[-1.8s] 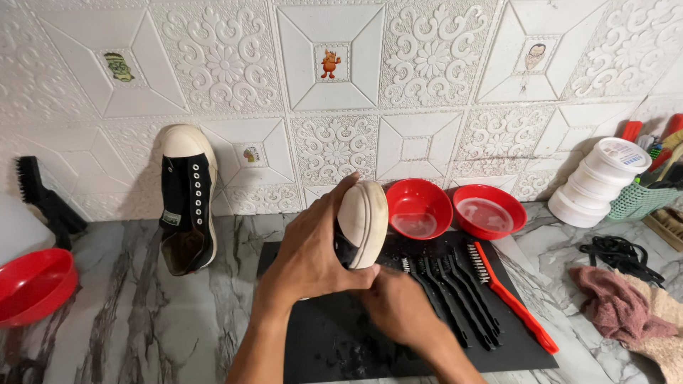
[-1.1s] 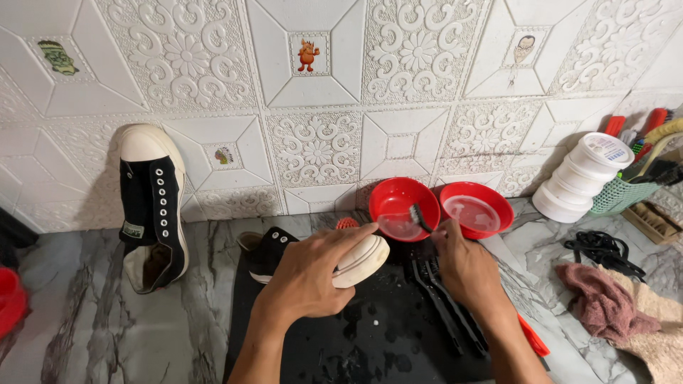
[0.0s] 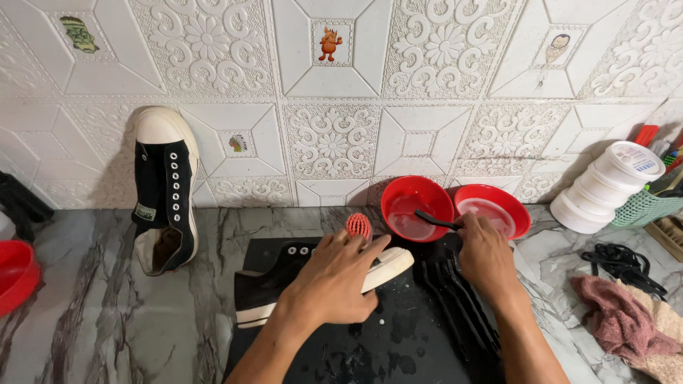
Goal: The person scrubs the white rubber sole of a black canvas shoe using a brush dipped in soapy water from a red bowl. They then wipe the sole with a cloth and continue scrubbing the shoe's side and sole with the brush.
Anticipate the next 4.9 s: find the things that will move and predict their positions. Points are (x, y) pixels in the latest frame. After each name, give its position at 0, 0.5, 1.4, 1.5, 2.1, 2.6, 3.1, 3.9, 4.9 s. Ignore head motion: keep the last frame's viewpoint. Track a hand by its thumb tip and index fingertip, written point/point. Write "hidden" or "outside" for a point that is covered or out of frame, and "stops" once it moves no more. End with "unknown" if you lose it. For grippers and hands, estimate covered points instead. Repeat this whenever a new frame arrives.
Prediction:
black canvas shoe with white sole: (318, 281) (316, 292) (313, 293) (313, 294) (311, 293) (314, 298) (315, 297) (315, 304) (316, 306)
small black scrubbing brush: (443, 223) (443, 241) (414, 271) (413, 265) (406, 269) (415, 263) (425, 258) (407, 277) (427, 256)
left hand: (373, 296)/(388, 234) (372, 297)/(374, 258) (368, 295)/(369, 265) (370, 296)/(372, 265) (369, 293)/(368, 269) (370, 295)/(369, 272) (367, 294)/(365, 275) (369, 305)/(374, 273) (373, 307)/(375, 272)
right hand: (462, 234)/(459, 226) (431, 227)/(462, 256) (402, 249)/(422, 275) (405, 248)/(426, 272) (396, 251)/(419, 273) (407, 247)/(427, 271) (422, 243)/(434, 266) (393, 258)/(411, 280) (424, 241)/(439, 263)

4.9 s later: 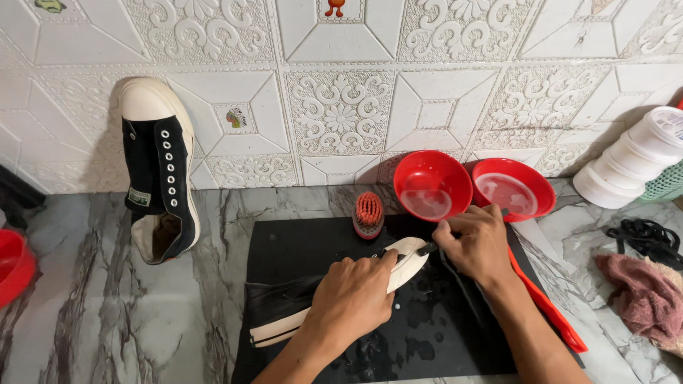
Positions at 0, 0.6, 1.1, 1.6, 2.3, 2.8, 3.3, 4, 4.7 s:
small black scrubbing brush: (448, 239) (448, 237) (423, 257) (449, 240) (426, 257) (413, 253) (426, 246) (436, 246) (416, 255)
left hand: (390, 294)/(391, 257) (388, 294)/(387, 266) (385, 288)/(388, 263) (386, 284)/(383, 259) (385, 283)/(387, 251) (355, 293)/(383, 239) (355, 292)/(383, 241) (355, 297)/(393, 251) (353, 296)/(393, 248)
right hand: (444, 223)/(462, 246) (445, 223)/(457, 244) (416, 239)/(438, 259) (443, 224)/(460, 251) (415, 236)/(434, 262) (402, 232)/(424, 260) (418, 228)/(433, 256) (423, 232)/(432, 255) (407, 235)/(425, 262)

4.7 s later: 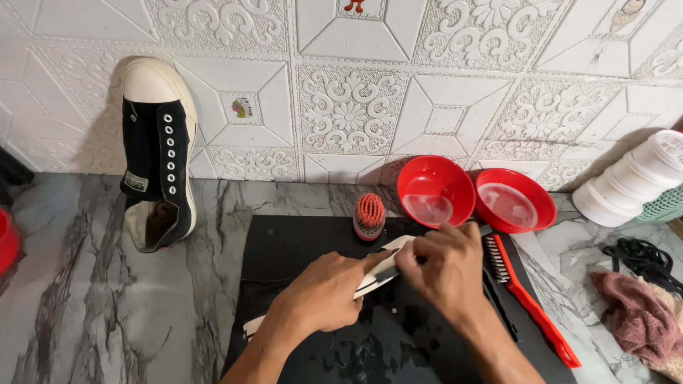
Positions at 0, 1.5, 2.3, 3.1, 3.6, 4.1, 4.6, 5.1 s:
small black scrubbing brush: (418, 260) (433, 258) (453, 239) (447, 245) (440, 251) (469, 236) (444, 258) (464, 243)
left hand: (352, 298)/(395, 251) (351, 296)/(390, 253) (355, 299)/(394, 255) (355, 298)/(394, 259) (350, 298)/(393, 264) (355, 300)/(382, 269) (356, 300)/(393, 265) (358, 296)/(373, 278)
right hand: (411, 239)/(427, 268) (425, 242)/(441, 267) (440, 224)/(460, 252) (432, 228)/(446, 255) (425, 234)/(415, 247) (448, 220)/(469, 244) (416, 239)/(433, 263) (441, 227)/(455, 251)

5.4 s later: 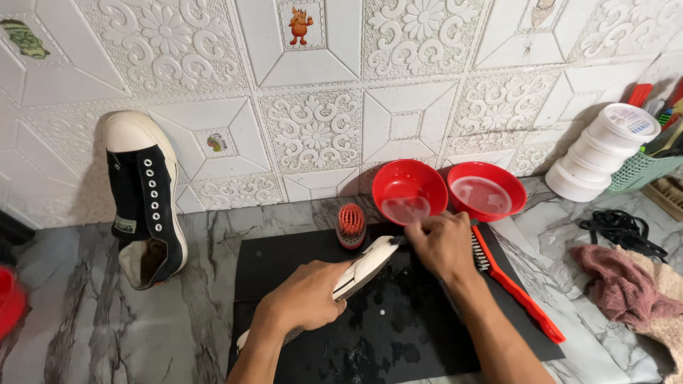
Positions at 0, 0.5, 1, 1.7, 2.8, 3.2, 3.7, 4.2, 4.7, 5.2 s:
black canvas shoe with white sole: (318, 290) (318, 295) (315, 273) (380, 224) (357, 230) (343, 268) (367, 225) (357, 207) (365, 227) (326, 226)
small black scrubbing brush: (420, 235) (410, 241) (423, 276) (428, 299) stops
dusty pink cloth: (619, 284) (619, 284) (619, 284) (616, 279) (424, 315) (356, 194) (566, 296) (593, 282) (613, 293) (613, 293)
left hand: (343, 304)/(357, 281) (341, 305)/(370, 257) (340, 279)/(351, 226) (398, 239)/(371, 195) (388, 245)/(357, 202) (391, 236)/(378, 211) (377, 244)/(373, 190) (345, 222)/(401, 202) (355, 243)/(361, 225) (309, 228)/(317, 195)
right hand: (415, 222)/(432, 245) (406, 228)/(424, 252) (432, 285)/(432, 278) (630, 274)/(615, 266) (434, 306)/(403, 303) (373, 208)/(368, 170) (588, 256)/(551, 246) (578, 255)/(582, 237) (403, 270)/(409, 203) (373, 266)/(359, 246)

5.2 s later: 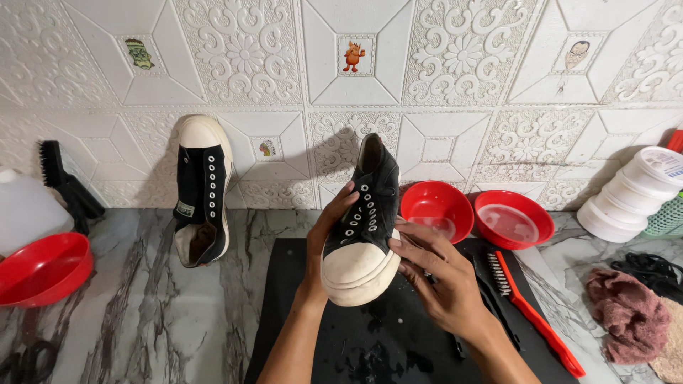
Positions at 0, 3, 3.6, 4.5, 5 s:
black canvas shoe with white sole: (363, 224) (385, 276) (372, 269) (386, 287) (388, 286)
small black scrubbing brush: (449, 309) (449, 309) (446, 290) (529, 228) (467, 219)
left hand: (348, 225)/(356, 197) (418, 266)/(393, 199) (396, 264)/(387, 200) (421, 260)/(417, 238) (410, 256)/(401, 231)

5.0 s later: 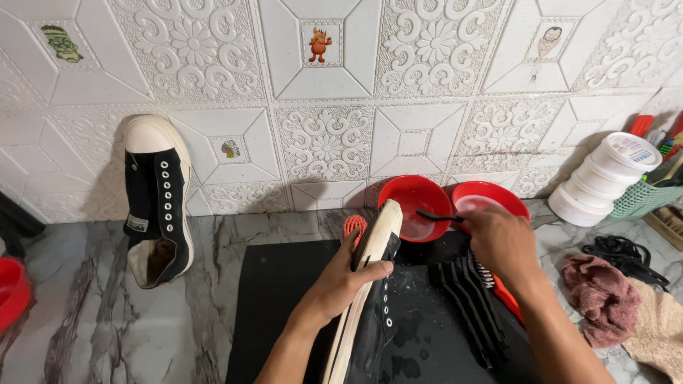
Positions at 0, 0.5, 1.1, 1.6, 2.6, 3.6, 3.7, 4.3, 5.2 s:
black canvas shoe with white sole: (368, 297) (370, 297) (380, 299) (381, 299) (385, 295) (384, 294) (386, 296) (385, 294) (393, 301)
small black scrubbing brush: (445, 218) (445, 206) (425, 222) (422, 229) (427, 233) (411, 255) (438, 218) (425, 231) (447, 223)
left hand: (390, 264)/(379, 235) (398, 278)/(381, 247) (404, 283)/(382, 253) (399, 286)/(381, 252) (399, 286)/(386, 253) (397, 286)/(381, 251) (401, 286)/(383, 250) (402, 289)/(385, 254) (410, 296)/(392, 254)
right hand: (474, 219)/(458, 212) (463, 217)/(464, 222) (424, 215)/(440, 239) (430, 221)/(440, 247) (441, 221)/(450, 247) (427, 224)/(436, 251) (445, 211)/(451, 237) (441, 218)/(451, 245) (457, 213)/(468, 237)

